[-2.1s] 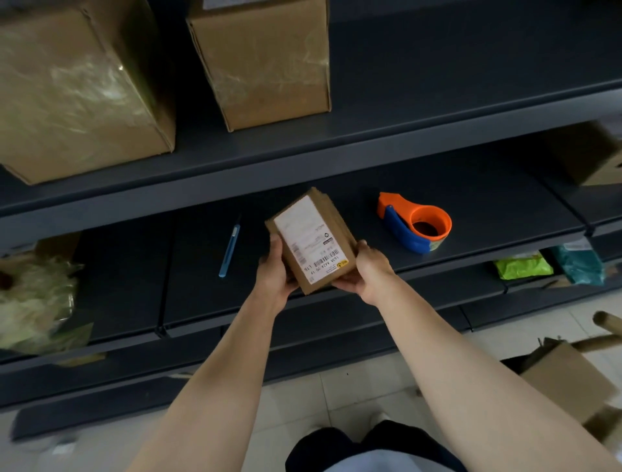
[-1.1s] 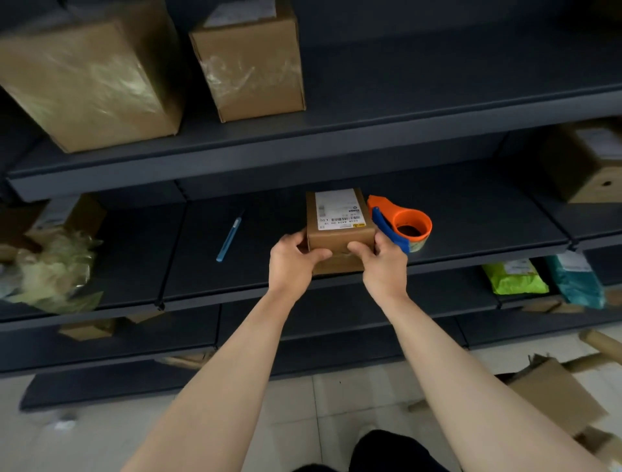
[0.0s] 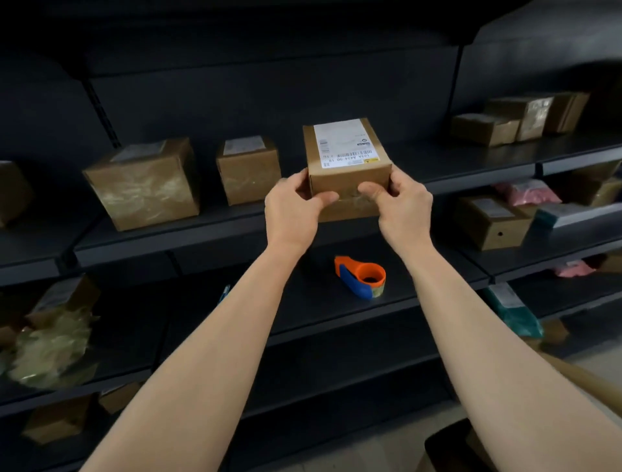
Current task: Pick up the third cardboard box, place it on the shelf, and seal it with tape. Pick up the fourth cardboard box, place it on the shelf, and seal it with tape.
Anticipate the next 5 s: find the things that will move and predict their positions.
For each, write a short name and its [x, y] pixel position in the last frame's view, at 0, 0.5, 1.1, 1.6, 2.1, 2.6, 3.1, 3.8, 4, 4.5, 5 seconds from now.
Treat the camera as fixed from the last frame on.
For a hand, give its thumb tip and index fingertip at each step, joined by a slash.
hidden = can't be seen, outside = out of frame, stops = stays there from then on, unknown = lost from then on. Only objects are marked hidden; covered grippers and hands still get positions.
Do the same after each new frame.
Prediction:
small cardboard box with white label: [347, 167] [332, 158] stops
longer cardboard box with white label: outside outside outside outside outside outside outside outside [551, 323] [348, 280] [291, 294]
left hand: [336, 192]/[319, 168] [329, 164]/[311, 156] [348, 152]/[328, 134] [460, 255]/[458, 239] [560, 402]/[552, 385] outside outside [609, 427]/[604, 405] [541, 356]/[536, 334] [329, 303]/[318, 274] [262, 303]/[267, 279]
right hand: [362, 181]/[369, 158] [345, 155]/[349, 152] [364, 138]/[376, 126] [499, 253]/[522, 248] outside outside outside outside [595, 369]/[602, 371] [359, 305]/[364, 316] [293, 304]/[298, 318]

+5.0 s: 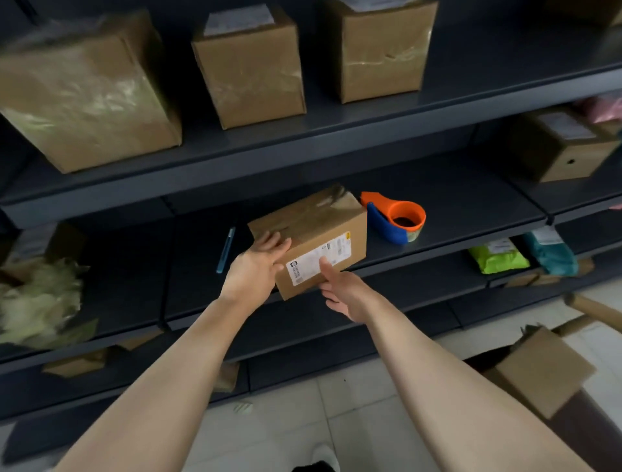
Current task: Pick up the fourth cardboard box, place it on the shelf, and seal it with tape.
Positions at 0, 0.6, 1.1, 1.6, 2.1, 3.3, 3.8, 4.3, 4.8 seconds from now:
orange and blue tape dispenser: [394, 217] [394, 217] [394, 217] [394, 217] [394, 217] [390, 211] [392, 210] [397, 196] [424, 195]
left hand: [280, 257]/[285, 227] [284, 235]/[282, 228] [289, 229]/[295, 219] [305, 225]/[320, 213] [304, 226]/[323, 213] [313, 226]/[332, 216] [313, 220]/[326, 202] [356, 172]/[361, 185] [315, 195]/[306, 207]
right hand: [318, 257]/[321, 269] [352, 223]/[351, 225] [346, 213]/[349, 217] [340, 210]/[345, 217] [350, 211]/[348, 219] [388, 206]/[390, 213] [416, 211]/[410, 216] [417, 165]/[420, 183] [430, 163]/[438, 177]

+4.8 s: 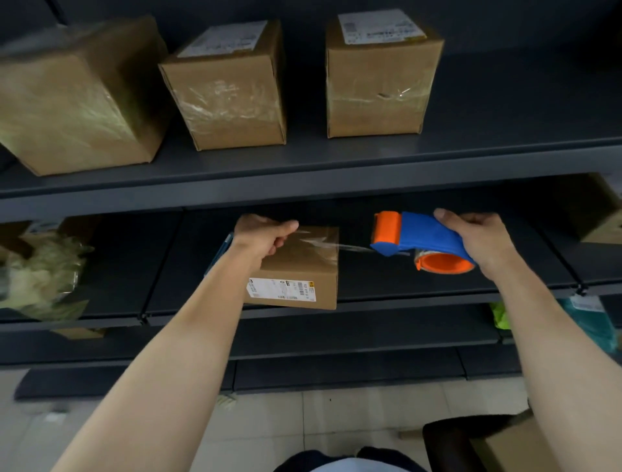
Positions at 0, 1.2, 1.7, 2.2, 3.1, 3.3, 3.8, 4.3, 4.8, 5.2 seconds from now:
orange and blue tape dispenser: [424, 241] [407, 247] [386, 244] [426, 247] [369, 277] [385, 259] [411, 255] [401, 266] [388, 270] [424, 255]
left hand: [300, 224]/[289, 233] [318, 237]/[313, 238] [342, 243]/[308, 221] [341, 242]/[305, 221] [344, 245]/[307, 224] [349, 250]/[309, 223] [346, 241]/[310, 225] [348, 256]/[313, 229] [347, 244]/[356, 257] [244, 218]/[241, 230]
right hand: [432, 210]/[439, 227] [396, 215]/[422, 233] [368, 212]/[396, 221] [424, 225]/[440, 236] [353, 258]/[376, 257] [377, 237]/[401, 245] [423, 232]/[431, 257] [418, 241]/[420, 262] [405, 251]/[405, 263] [426, 234]/[440, 247]

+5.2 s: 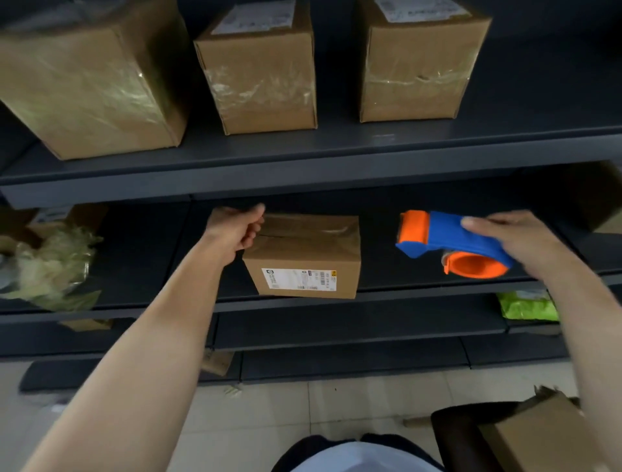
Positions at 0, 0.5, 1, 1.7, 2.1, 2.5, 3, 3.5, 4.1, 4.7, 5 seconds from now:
longer cardboard box with white label: [304, 255] [304, 255] [305, 253] [301, 251] [303, 250] [307, 249] [306, 245] [347, 234] [334, 248] [328, 247] [326, 246]
orange and blue tape dispenser: [454, 243] [417, 227] [409, 238] [403, 239] [413, 240] [447, 261] [399, 273] [444, 256] [432, 241] [462, 272] [402, 277]
left hand: [265, 207]/[262, 219] [249, 216]/[245, 230] [253, 236]/[254, 251] [341, 226]/[337, 236] [338, 226]/[310, 207] [347, 225]/[313, 203] [359, 242]/[330, 232] [364, 197]/[343, 200] [322, 193]/[312, 209] [332, 199]/[317, 178] [333, 198]/[312, 174]
right hand: [454, 223]/[464, 236] [414, 205]/[424, 208] [405, 220]/[415, 229] [398, 217]/[411, 227] [413, 221]/[425, 233] [437, 241]/[461, 257] [390, 252]/[412, 269] [439, 227]/[466, 253] [424, 204]/[461, 231] [457, 234]/[501, 269] [400, 251]/[430, 276]

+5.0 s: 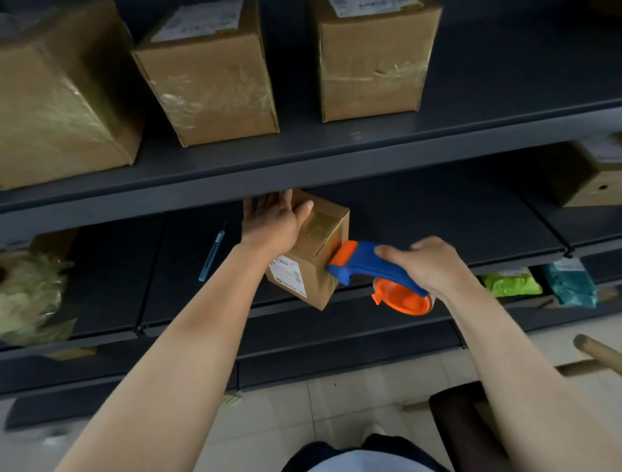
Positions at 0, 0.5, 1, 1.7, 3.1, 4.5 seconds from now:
longer cardboard box with white label: [305, 249] [306, 250] [311, 264] [319, 258] [335, 243] [313, 248]
orange and blue tape dispenser: [383, 273] [388, 266] [337, 244] [435, 271] [412, 240] [391, 234]
left hand: [307, 199]/[284, 176] [339, 212]/[313, 212] [278, 214]/[278, 233] [289, 221]/[269, 224] [342, 202]/[330, 187] [267, 211]/[267, 223]
right hand: [378, 247]/[410, 270] [382, 236]/[409, 260] [321, 213]/[356, 223] [420, 250]/[454, 268] [408, 208]/[440, 235] [380, 205]/[411, 227]

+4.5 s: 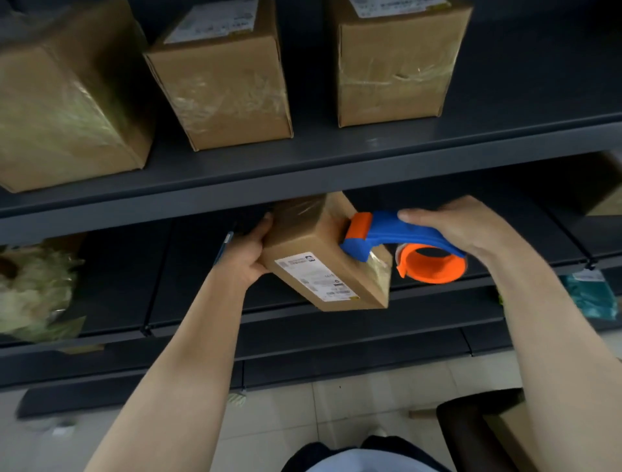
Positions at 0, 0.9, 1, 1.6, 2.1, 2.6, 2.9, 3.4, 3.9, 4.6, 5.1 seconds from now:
longer cardboard box with white label: [323, 254] [315, 268] [322, 266] [326, 266] [326, 266] [325, 268] [326, 266] [328, 265] [327, 267] [321, 253] [344, 266]
orange and blue tape dispenser: [406, 244] [432, 249] [437, 253] [470, 253] [438, 230] [429, 243] stops
left hand: [277, 215]/[277, 227] [278, 231]/[270, 255] [285, 230]/[275, 254] [289, 229]/[276, 254] [289, 229]/[276, 255] [320, 236]/[262, 237] [308, 233]/[271, 247] [305, 231]/[281, 256] [275, 224]/[276, 245] [301, 243]/[288, 248] [332, 270]/[298, 257]
right hand: [395, 214]/[426, 237] [407, 223]/[449, 239] [419, 229]/[465, 244] [448, 237]/[489, 251] [424, 237]/[437, 238] [323, 240]/[387, 218] [355, 237]/[385, 217] [352, 232]/[372, 241] [385, 230]/[375, 239] [374, 270]/[366, 274] [356, 298]/[374, 257]

